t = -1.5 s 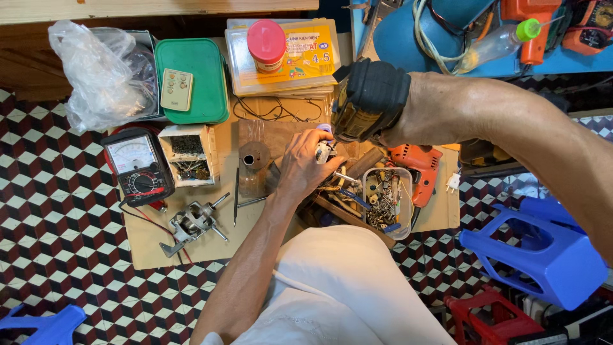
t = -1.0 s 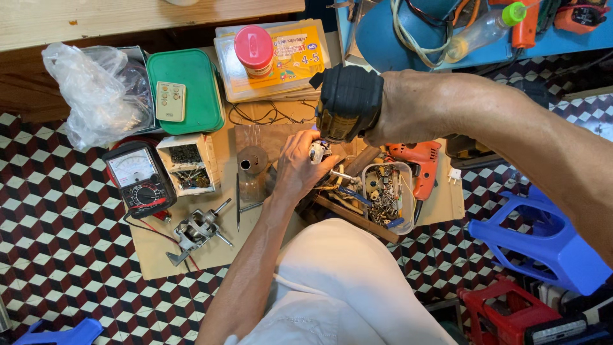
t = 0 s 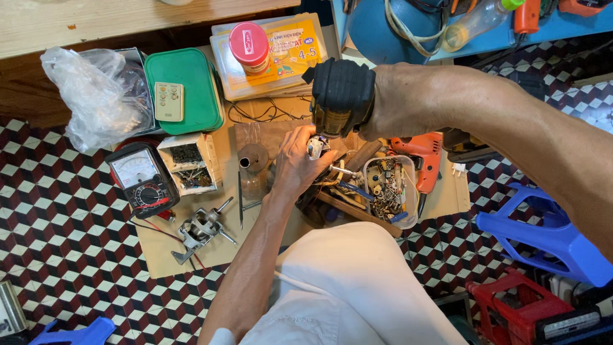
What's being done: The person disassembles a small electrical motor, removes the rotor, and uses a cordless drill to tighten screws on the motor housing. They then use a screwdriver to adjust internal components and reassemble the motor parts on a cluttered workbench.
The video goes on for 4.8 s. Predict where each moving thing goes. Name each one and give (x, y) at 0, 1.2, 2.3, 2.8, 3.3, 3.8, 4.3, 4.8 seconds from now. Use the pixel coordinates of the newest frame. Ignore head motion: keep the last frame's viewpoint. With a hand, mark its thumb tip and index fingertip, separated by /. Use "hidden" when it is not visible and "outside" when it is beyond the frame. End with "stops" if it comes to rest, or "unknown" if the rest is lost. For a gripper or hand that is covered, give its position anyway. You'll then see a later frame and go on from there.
black and yellow cordless drill: (342, 98) (341, 101) (499, 171) (434, 106) (414, 97) (427, 84) stops
electric fan motor with wires: (317, 149) (318, 147) (305, 149) (309, 156) (310, 155) (311, 157) (303, 163) (315, 161)
left hand: (333, 155)/(317, 132) (334, 154)/(319, 133) (326, 146)/(291, 116) (328, 159)/(282, 138) (332, 155)/(284, 137) (336, 164)/(274, 137) (326, 190)/(273, 153) (311, 193)/(268, 160)
right hand: (370, 139)/(368, 118) (365, 140)/(369, 116) (490, 165)/(482, 155) (423, 78)/(411, 84) (403, 87)/(409, 86) (387, 132)/(384, 126) (308, 147)/(328, 146) (327, 154)/(351, 157)

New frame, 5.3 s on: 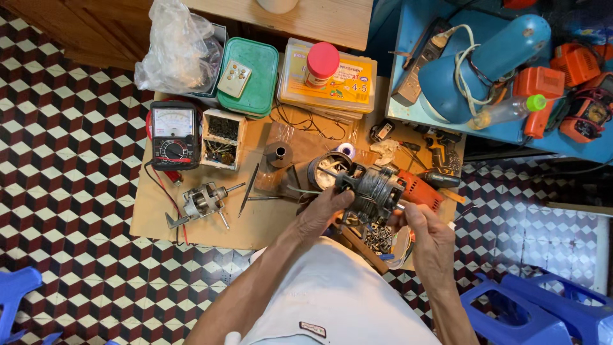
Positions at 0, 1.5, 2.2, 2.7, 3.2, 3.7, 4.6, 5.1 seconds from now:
electric fan motor with wires: (372, 194) (353, 196) (344, 187) (367, 190) (342, 185) (323, 162) (276, 184) (293, 154)
blue-handled pliers: (361, 208) (361, 208) (361, 208) (361, 208) (361, 208) (361, 208) (361, 208) (348, 197)
left hand: (351, 198)/(361, 183) (339, 175)/(350, 182) (343, 184)/(324, 165) (370, 222)/(352, 176) (331, 177)/(336, 171) (310, 155)/(314, 150) (258, 185)/(257, 162) (281, 153)/(273, 137)
right hand: (413, 211)/(396, 211) (384, 202)/(373, 220) (400, 212)/(382, 210) (390, 187)/(365, 177) (353, 190)/(361, 152) (360, 202)/(348, 208) (333, 222)/(332, 213) (346, 208)/(356, 199)

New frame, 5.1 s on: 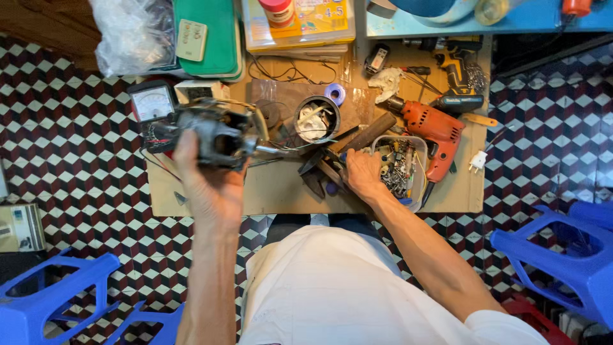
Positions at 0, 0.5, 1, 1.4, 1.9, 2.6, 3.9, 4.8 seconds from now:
electric fan motor with wires: (216, 135) (261, 117) (277, 93) (279, 95) (279, 97) (281, 103) (298, 119) (314, 125)
blue-handled pliers: (341, 160) (389, 197) (406, 171) (368, 155) (362, 153) (361, 154) (364, 182) (375, 193)
left hand: (186, 139)/(195, 121) (245, 110)/(254, 111) (258, 88)/(267, 78) (268, 75)/(270, 86) (273, 79)/(268, 89) (271, 84)/(261, 95) (277, 111)/(290, 101) (300, 123)/(308, 113)
right hand: (341, 172)/(350, 160) (393, 201)/(384, 203) (400, 201)/(408, 166) (360, 173)/(367, 153) (356, 169)/(365, 148) (351, 169)/(365, 152) (359, 205)/(377, 203) (368, 206)/(389, 194)

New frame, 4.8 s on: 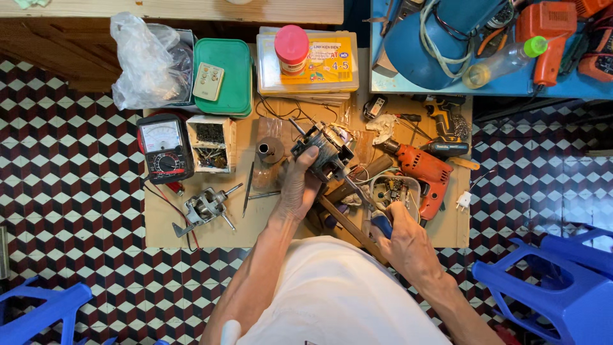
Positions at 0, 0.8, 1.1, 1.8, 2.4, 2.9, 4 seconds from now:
electric fan motor with wires: (324, 152) (317, 151) (282, 79) (308, 137) (324, 161) (328, 168) (331, 159)
blue-handled pliers: (376, 216) (365, 213) (400, 209) (387, 191) (392, 208) stops
left hand: (313, 150)/(318, 142) (318, 142)/(310, 126) (293, 96)/(242, 38) (329, 152)/(293, 116) (336, 176)/(318, 140) (337, 185)/(319, 142) (351, 169)/(309, 140)
right hand: (370, 228)/(389, 217) (364, 232)/(373, 224) (390, 217)/(400, 223) (380, 207)/(393, 196) (396, 243)/(408, 235) (404, 243)/(415, 236) (400, 178)/(400, 178)

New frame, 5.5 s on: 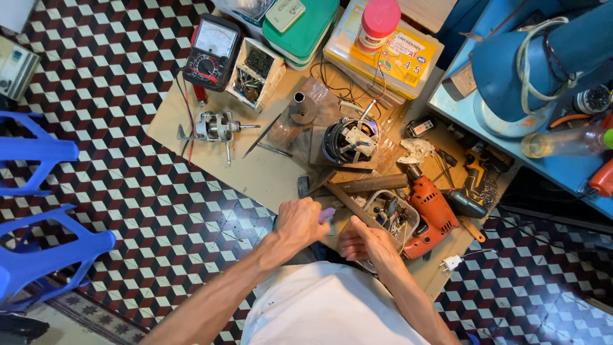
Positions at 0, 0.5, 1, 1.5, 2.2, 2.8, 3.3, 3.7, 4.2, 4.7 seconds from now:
electric fan motor with wires: (352, 141) (352, 141) (352, 145) (353, 146) (362, 150) stops
purple-handled screwdriver: (326, 215) (425, 211) (399, 154) (387, 142) (379, 131) (377, 140) (386, 183) (381, 184) (371, 178) (371, 178)
left hand: (323, 219)/(314, 219) (350, 198)/(338, 171) (356, 172)/(340, 120) (352, 173)/(342, 118) (361, 179)/(349, 121) (360, 181)/(346, 117) (360, 177)/(349, 117) (362, 173)/(349, 116) (362, 177)/(348, 116) (352, 158)/(348, 116)
right hand: (353, 216)/(341, 237) (413, 212)/(410, 209) (402, 167)/(405, 153) (387, 151)/(389, 142) (380, 138)/(398, 139) (388, 155)/(406, 150) (391, 196)/(397, 181) (386, 202)/(389, 183) (378, 190)/(383, 179) (380, 193)/(403, 194)

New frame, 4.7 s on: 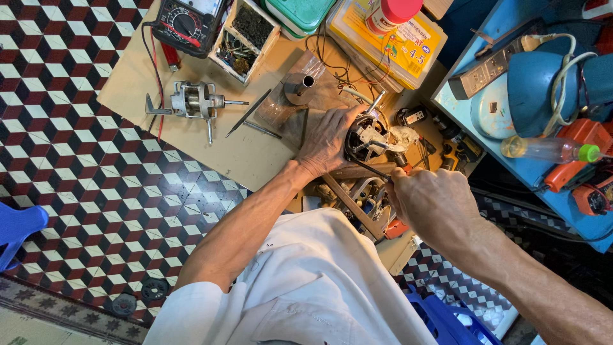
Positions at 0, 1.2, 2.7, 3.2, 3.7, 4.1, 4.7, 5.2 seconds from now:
purple-handled screwdriver: (386, 176) (372, 163) (444, 159) (437, 161) (439, 163) (433, 164) (427, 162) (424, 154)
left hand: (351, 145)/(361, 103) (359, 154)/(357, 100) (372, 157)/(367, 110) (374, 160)/(372, 112) (378, 152)/(374, 109) stops
right hand: (390, 190)/(409, 192) (382, 191)/(390, 173) (444, 164)/(450, 160) (436, 167)/(441, 170) (439, 168)/(444, 161) (435, 172)/(437, 164) (426, 189)/(426, 166) (424, 161)/(438, 175)

